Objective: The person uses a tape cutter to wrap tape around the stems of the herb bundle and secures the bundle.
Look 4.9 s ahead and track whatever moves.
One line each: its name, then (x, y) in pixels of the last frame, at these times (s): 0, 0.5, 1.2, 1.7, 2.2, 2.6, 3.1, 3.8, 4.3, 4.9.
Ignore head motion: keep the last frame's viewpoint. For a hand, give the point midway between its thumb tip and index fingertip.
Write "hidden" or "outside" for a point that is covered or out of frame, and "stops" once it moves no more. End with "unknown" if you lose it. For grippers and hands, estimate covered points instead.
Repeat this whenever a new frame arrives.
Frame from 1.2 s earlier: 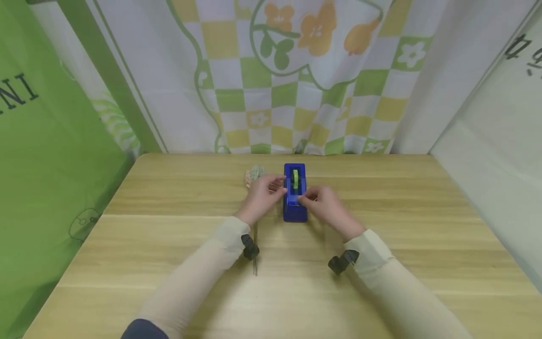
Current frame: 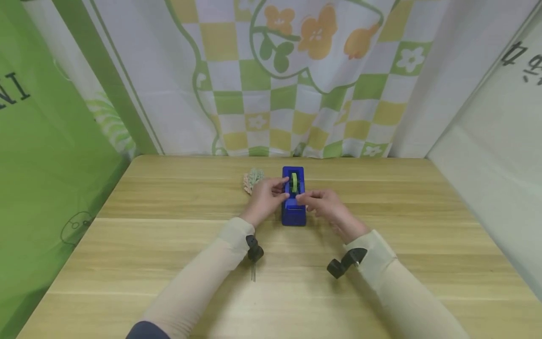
clear tape strip: (296, 191) (296, 191) (297, 195) (296, 199) (296, 203) (297, 205) (297, 209) (298, 215) (298, 218) (298, 222)
right hand: (301, 199) (301, 198) (300, 203) (300, 212) (298, 222) (299, 225) (300, 231) (302, 241) (303, 248) (302, 260)

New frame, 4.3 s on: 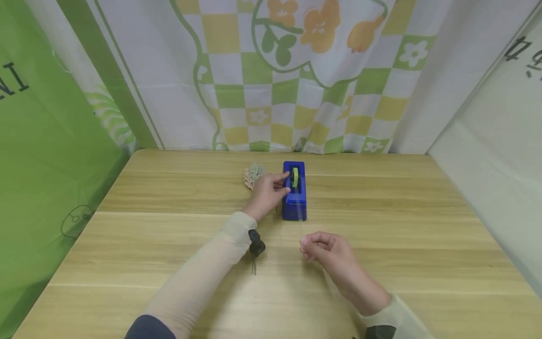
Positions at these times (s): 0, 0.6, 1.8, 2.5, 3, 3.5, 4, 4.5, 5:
dried herb bundle: (253, 178) (253, 178) (253, 178) (255, 204) (254, 204) (251, 198) (229, 179) (218, 202) (233, 235)
left hand: (293, 180) (294, 180) (289, 177) (256, 215) (255, 220) (246, 213) (222, 201) (201, 217) (208, 247)
right hand: (304, 242) (303, 255) (305, 260) (303, 259) (304, 260) (302, 259) (304, 259) stops

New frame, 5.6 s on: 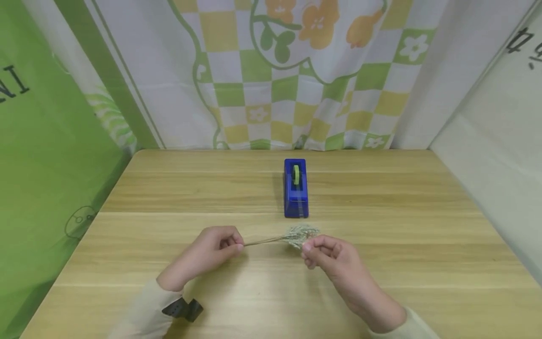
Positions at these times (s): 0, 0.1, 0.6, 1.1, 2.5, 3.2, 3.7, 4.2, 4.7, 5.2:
dried herb bundle: (274, 239) (280, 238) (312, 230) (328, 238) (326, 237) (325, 236) (326, 235) (327, 238) stops
left hand: (246, 247) (253, 246) (285, 236) (300, 240) stops
right hand: (306, 249) (305, 249) (304, 250) (305, 253) (303, 244) (303, 243) (301, 249) (304, 264) (309, 238) (307, 234)

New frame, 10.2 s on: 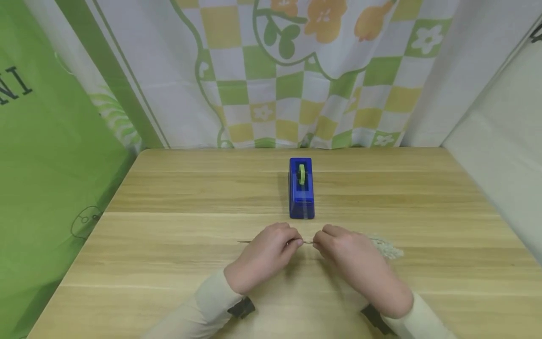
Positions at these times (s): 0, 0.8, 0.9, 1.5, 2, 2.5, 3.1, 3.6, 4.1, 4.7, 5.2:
dried herb bundle: (326, 244) (326, 240) (326, 239) (324, 238) (325, 236) (325, 235) (325, 232) (327, 231) stops
left hand: (306, 243) (305, 240) (304, 240) (303, 237) (304, 235) (304, 234) (304, 231) (304, 230) stops
right hand: (320, 244) (320, 242) (319, 240) (317, 239) (318, 236) (318, 236) (317, 232) (316, 232) stops

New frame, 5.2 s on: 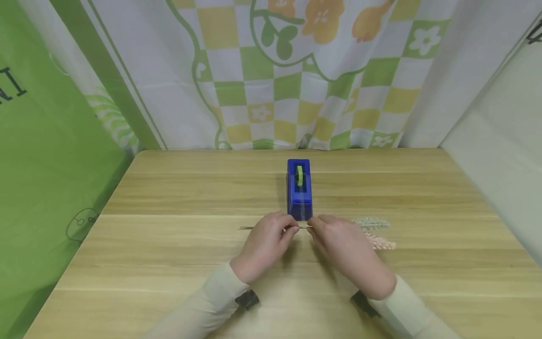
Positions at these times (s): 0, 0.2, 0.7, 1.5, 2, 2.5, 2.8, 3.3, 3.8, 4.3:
left hand: (302, 229) (302, 227) (302, 225) (303, 224) (303, 222) (302, 220) (303, 220) stops
right hand: (314, 230) (314, 229) (314, 227) (313, 224) (313, 223) (313, 222) (311, 221) (310, 215) stops

